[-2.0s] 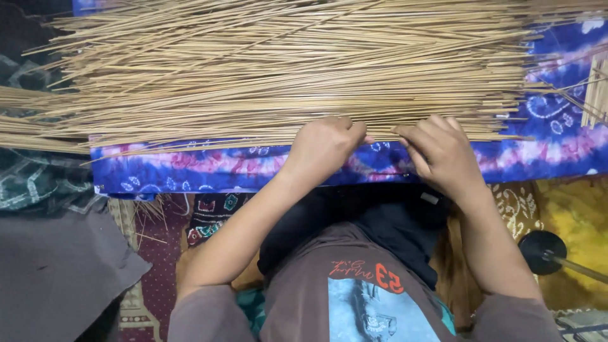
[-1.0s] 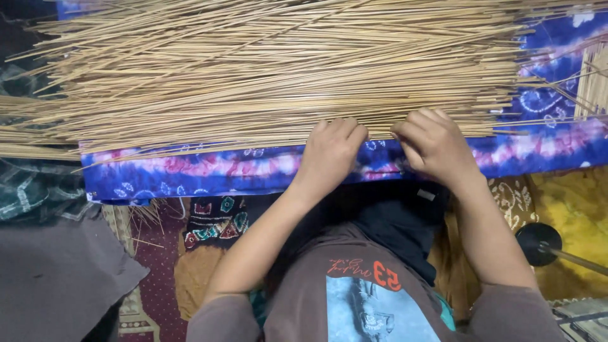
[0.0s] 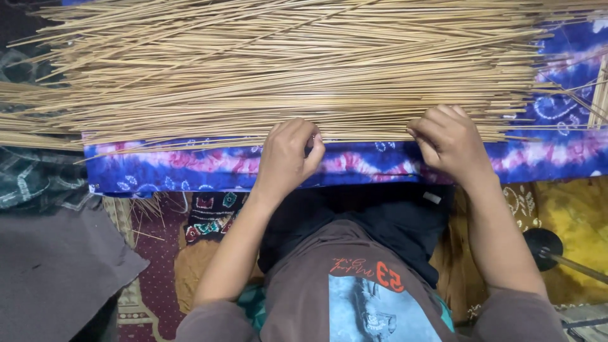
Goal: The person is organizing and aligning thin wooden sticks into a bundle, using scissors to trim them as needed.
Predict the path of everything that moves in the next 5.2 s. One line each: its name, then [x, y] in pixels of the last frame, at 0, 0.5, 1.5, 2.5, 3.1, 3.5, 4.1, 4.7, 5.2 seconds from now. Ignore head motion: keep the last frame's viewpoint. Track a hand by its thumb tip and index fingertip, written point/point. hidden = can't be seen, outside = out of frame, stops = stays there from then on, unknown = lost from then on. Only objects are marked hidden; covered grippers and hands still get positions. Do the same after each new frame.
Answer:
black-handled scissors: hidden hidden hidden outside outside outside outside outside [525, 161]
single thin wooden stick: [361, 141] [359, 142] [284, 173] [385, 150] [443, 132] [493, 136] [558, 125] [516, 135] [345, 155]
left hand: [319, 136]/[317, 139] [321, 139]/[315, 144] [262, 176]/[256, 183] [269, 157]/[265, 166] [351, 121]/[341, 135] [459, 100]/[437, 106] [540, 96]/[527, 99] [489, 108]/[475, 113] [258, 152]/[256, 160]
right hand: [413, 130]/[415, 135] [409, 130]/[410, 135] [331, 109]/[315, 107] outside outside outside outside outside/[603, 161] [477, 218]/[474, 198]

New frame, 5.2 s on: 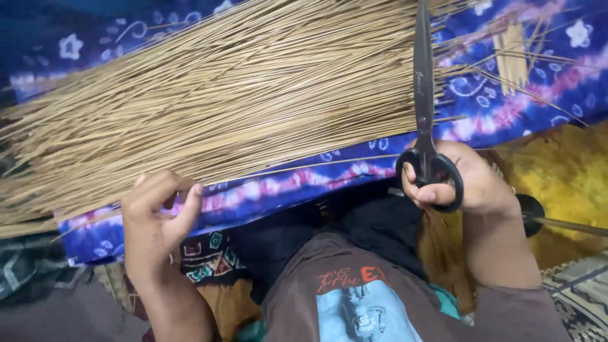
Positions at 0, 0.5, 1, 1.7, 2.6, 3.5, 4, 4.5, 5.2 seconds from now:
black-handled scissors: [425, 135] [315, 154] [298, 189] [291, 180] [268, 155] [268, 155] [271, 157] [268, 157] [465, 75]
single thin wooden stick: [285, 168] [247, 147] [261, 138] [270, 145] hidden hidden hidden hidden hidden
left hand: [203, 184]/[202, 192] [220, 172]/[220, 175] [248, 150]/[248, 155] [251, 159]/[255, 163] [272, 160]/[284, 159] [279, 99]/[282, 88] [236, 104]/[239, 106] [166, 141]/[163, 135] [402, 102]/[407, 79]
right hand: [409, 195]/[406, 178] [309, 185]/[312, 182] [307, 207]/[311, 219] [289, 195]/[304, 208] [291, 164]/[288, 157] [479, 85]/[487, 71] [294, 161]/[297, 150] [283, 166]/[289, 154] [464, 104]/[480, 100]

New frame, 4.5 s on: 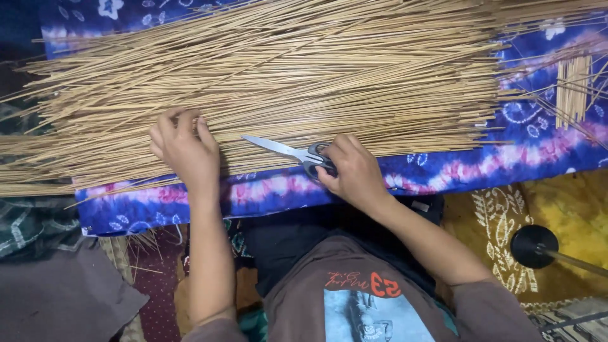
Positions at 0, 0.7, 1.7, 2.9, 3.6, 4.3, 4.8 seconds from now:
black-handled scissors: [302, 156] [519, 104] [590, 92] stops
small bunch of thin wooden sticks: hidden hidden [331, 130] [336, 130] [329, 110] [333, 110] [329, 106]
left hand: [201, 124]/[199, 118] [456, 123]/[468, 102] [311, 143]/[313, 133] [310, 137]/[326, 132] [289, 114]/[298, 108] [299, 116]/[307, 115] [290, 111]/[300, 108]
right hand: [317, 168]/[325, 157] [514, 132]/[533, 131] [354, 135]/[353, 125] [371, 125]/[352, 124] [374, 98]/[360, 103] [376, 93]/[361, 104] [374, 98]/[359, 101]

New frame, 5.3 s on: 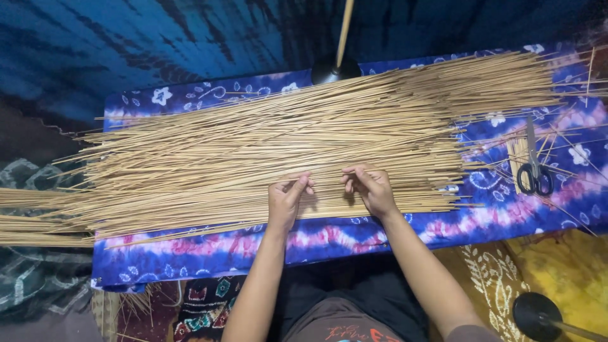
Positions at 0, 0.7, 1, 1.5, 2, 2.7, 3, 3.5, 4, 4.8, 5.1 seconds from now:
left hand: [307, 177]/[309, 171] [307, 176]/[310, 175] [308, 175]/[310, 177] [306, 176]/[309, 176] [301, 174]/[311, 177] [293, 174]/[302, 175] [290, 174]/[299, 173] [304, 178]/[309, 176] [310, 179]/[311, 175] [287, 174]/[296, 170] [305, 179]/[311, 179]
right hand: [358, 168]/[345, 169] [355, 169]/[343, 172] [356, 169]/[343, 172] [355, 170]/[343, 172] [356, 171]/[344, 172] [367, 164]/[354, 168] [371, 163]/[356, 166] [362, 168]/[351, 168] [355, 168]/[343, 170] [380, 159]/[366, 161] [362, 166]/[351, 171]

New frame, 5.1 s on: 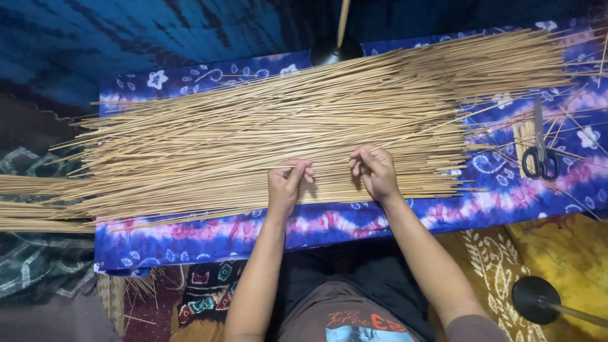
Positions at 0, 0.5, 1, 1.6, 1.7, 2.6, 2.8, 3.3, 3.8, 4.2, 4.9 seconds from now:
small bunch of thin wooden sticks: [330, 158] [329, 153] [327, 154] [328, 152] [328, 158] [331, 155] [331, 152] [329, 127] [326, 125] [328, 123] [327, 129]
left hand: [304, 162]/[311, 162] [290, 157]/[301, 155] [297, 158]/[306, 155] [293, 158]/[299, 155] [310, 164]/[312, 160] [308, 162]/[312, 157] [295, 159]/[303, 156] [264, 135]/[275, 133] [270, 131]/[281, 131] [271, 130]/[280, 130] [283, 133]/[290, 132]
right hand: [363, 149]/[352, 154] [371, 144]/[359, 146] [360, 149]/[349, 150] [370, 147]/[358, 149] [355, 153]/[346, 155] [362, 148]/[353, 149] [371, 144]/[361, 145] [399, 116]/[384, 119] [383, 115]/[368, 117] [393, 113]/[381, 114] [373, 121]/[364, 124]

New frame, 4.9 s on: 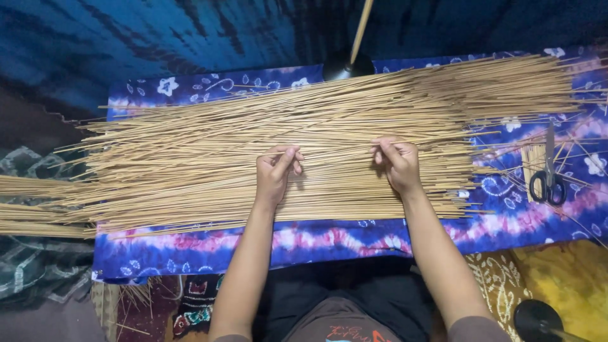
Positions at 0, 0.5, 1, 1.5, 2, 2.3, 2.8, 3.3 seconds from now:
left hand: [293, 149]/[299, 147] [284, 146]/[292, 144] [289, 146]/[294, 147] [288, 147]/[294, 146] [281, 145]/[287, 144] [294, 149]/[299, 148] [289, 150]/[295, 147] [282, 147]/[291, 146]
right hand: [383, 140]/[374, 143] [399, 135]/[387, 135] [396, 137]/[386, 138] [397, 136]/[381, 141] [399, 134]/[384, 136] [385, 139]/[373, 140] [393, 144]/[384, 143] [399, 133]/[387, 135]

